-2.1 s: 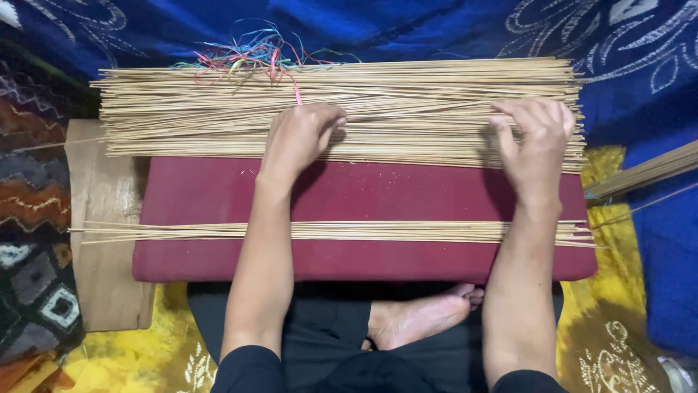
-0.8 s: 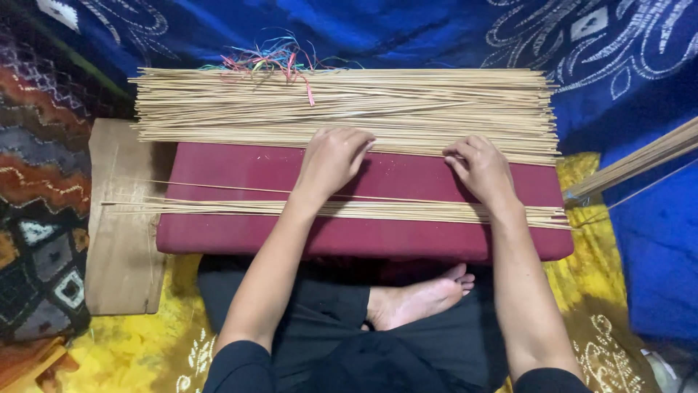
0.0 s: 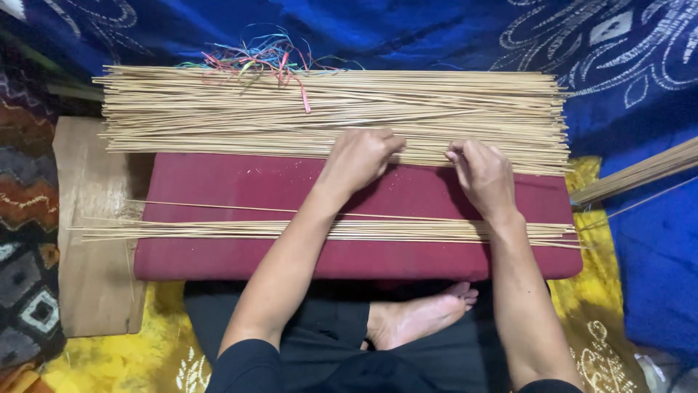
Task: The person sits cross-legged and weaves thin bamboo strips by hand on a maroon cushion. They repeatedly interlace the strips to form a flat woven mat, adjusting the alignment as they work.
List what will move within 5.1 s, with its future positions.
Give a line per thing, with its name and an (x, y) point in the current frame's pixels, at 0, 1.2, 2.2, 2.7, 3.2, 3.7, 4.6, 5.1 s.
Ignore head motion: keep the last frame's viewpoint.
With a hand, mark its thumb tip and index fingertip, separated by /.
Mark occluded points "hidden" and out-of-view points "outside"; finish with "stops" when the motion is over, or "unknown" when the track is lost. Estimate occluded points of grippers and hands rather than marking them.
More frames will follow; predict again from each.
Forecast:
thin bamboo strip: hidden (335, 133) (310, 122) (345, 128) (372, 130) (400, 128) (428, 128) (450, 134)
left hand: (394, 150)/(395, 154) (371, 134)/(371, 136) (354, 128)/(357, 130) (359, 131)/(364, 133) (365, 131)/(373, 133) (358, 131)/(363, 136) (351, 130)/(364, 127) (351, 133)/(365, 131)
right hand: (450, 155)/(452, 154) (416, 134)/(414, 136) (433, 128)/(429, 128) (413, 137)/(409, 136) (402, 136)/(398, 134) (414, 139)/(409, 136) (431, 134)/(427, 128) (415, 142)/(410, 134)

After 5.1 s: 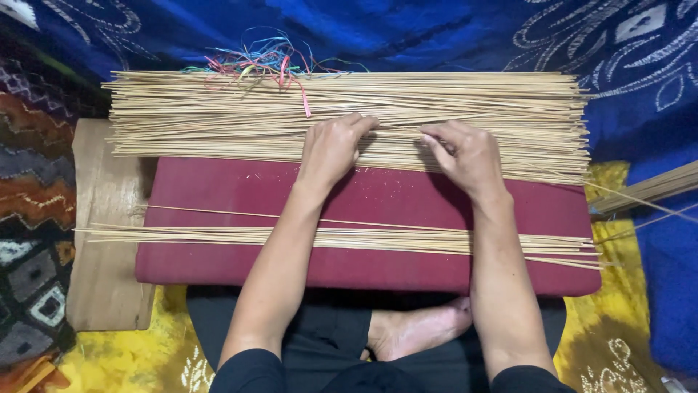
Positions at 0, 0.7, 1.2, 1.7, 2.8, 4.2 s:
thin bamboo strip: (464, 133) (483, 140) (516, 160) (513, 190) (514, 159) (476, 145)
left hand: (360, 131)/(375, 129) (355, 128)/(371, 123) (341, 123)/(362, 117) (320, 132)/(335, 131) (340, 133)/(344, 132) (368, 146)/(371, 146)
right hand: (427, 141)/(421, 133) (446, 139)/(437, 131) (447, 131)/(438, 125) (398, 157)/(393, 154) (411, 139)/(408, 139) (400, 146)/(395, 145)

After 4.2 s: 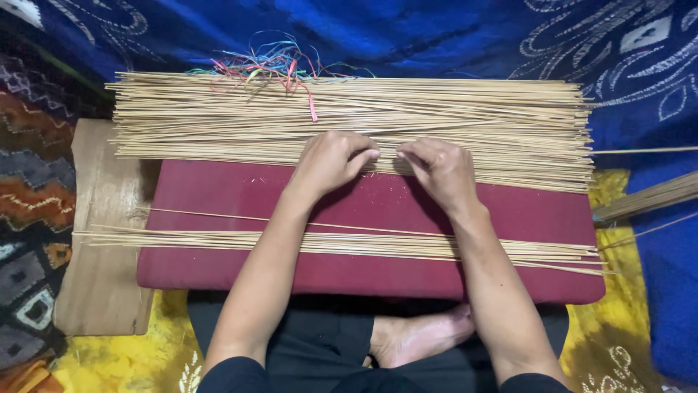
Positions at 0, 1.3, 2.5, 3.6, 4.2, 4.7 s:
thin bamboo strip: (480, 154) (434, 152) (391, 145) (330, 137) (281, 142) (260, 147)
left hand: (372, 153)/(375, 153) (361, 149)/(365, 153) (368, 146)/(366, 149) (358, 144)/(355, 145) stops
right hand: (404, 153)/(399, 152) (414, 152)/(408, 152) (411, 154)/(405, 151) (427, 147)/(426, 144) (418, 150)/(412, 145) (434, 146)/(428, 143)

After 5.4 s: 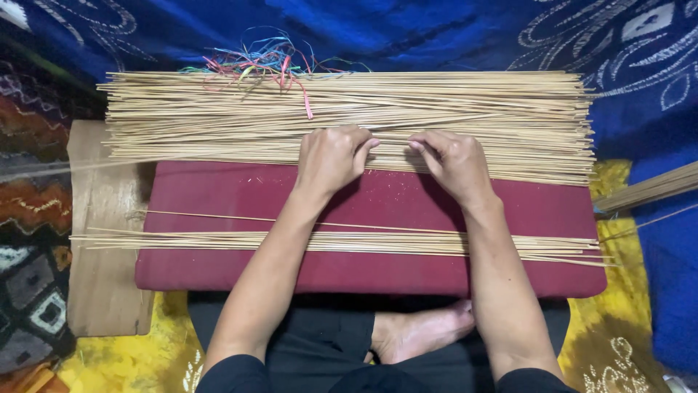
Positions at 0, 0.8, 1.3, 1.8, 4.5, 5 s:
thin bamboo strip: (245, 148) (277, 141) (353, 195) (352, 210) hidden hidden
small bundle of bamboo strips: (349, 242) (349, 242) (349, 242) (352, 233) (341, 208) (336, 214)
left hand: (370, 144)/(368, 147) (340, 144)/(345, 142) (335, 198)/(335, 195) (348, 240)/(348, 213) (544, 247)/(541, 224) unknown
right hand: (415, 147)/(409, 143) (453, 141)/(447, 140) (469, 205)/(465, 202) (452, 226)/(455, 213) (418, 212)/(417, 200) (414, 215)/(413, 204)

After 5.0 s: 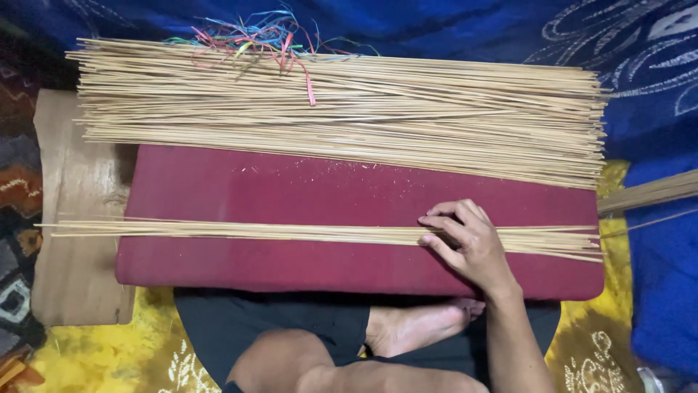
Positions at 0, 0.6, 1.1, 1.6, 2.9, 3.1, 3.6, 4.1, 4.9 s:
thin bamboo strip: hidden hidden (375, 142) (246, 126) (266, 141) (287, 142) (337, 135) (388, 133) (455, 138)
small bundle of bamboo strips: (338, 234) (351, 255) stops
right hand: (423, 237)/(422, 223) (469, 159)/(469, 152) (465, 150)/(472, 148) (441, 144)/(439, 140) (459, 147)/(448, 143) (429, 153)/(418, 149) (448, 150)/(438, 145) (456, 148)/(445, 143) (445, 147)/(436, 143)

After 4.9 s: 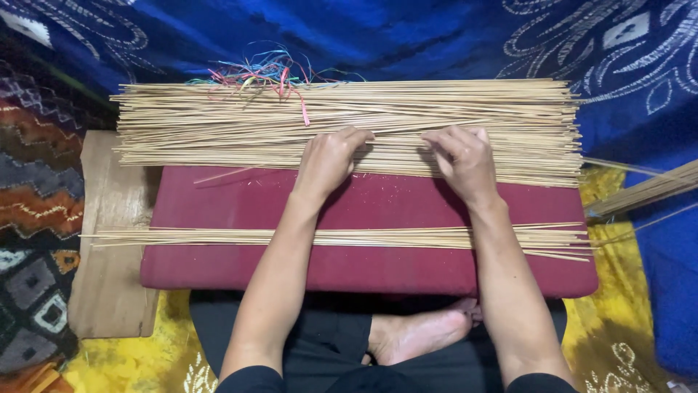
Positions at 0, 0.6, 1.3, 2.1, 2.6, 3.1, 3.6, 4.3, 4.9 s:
thin bamboo strip: (438, 136) (487, 164) (498, 173) (523, 197) (527, 189) (527, 182) (516, 179) (475, 162) (432, 158)
left hand: (353, 144)/(372, 141) (357, 147)/(379, 144) (358, 144)/(377, 140) (335, 136)/(358, 129) (354, 142)/(371, 141) (352, 152)/(369, 155) (353, 158)/(373, 159) (363, 163)/(378, 161) (361, 164)/(380, 161)
right hand: (432, 147)/(423, 143) (422, 153)/(410, 148) (426, 153)/(411, 149) (415, 153)/(394, 144) (424, 152)/(411, 149) (419, 160)/(411, 160) (411, 163)/(402, 164) (422, 162)/(409, 161) (418, 162)/(408, 161)

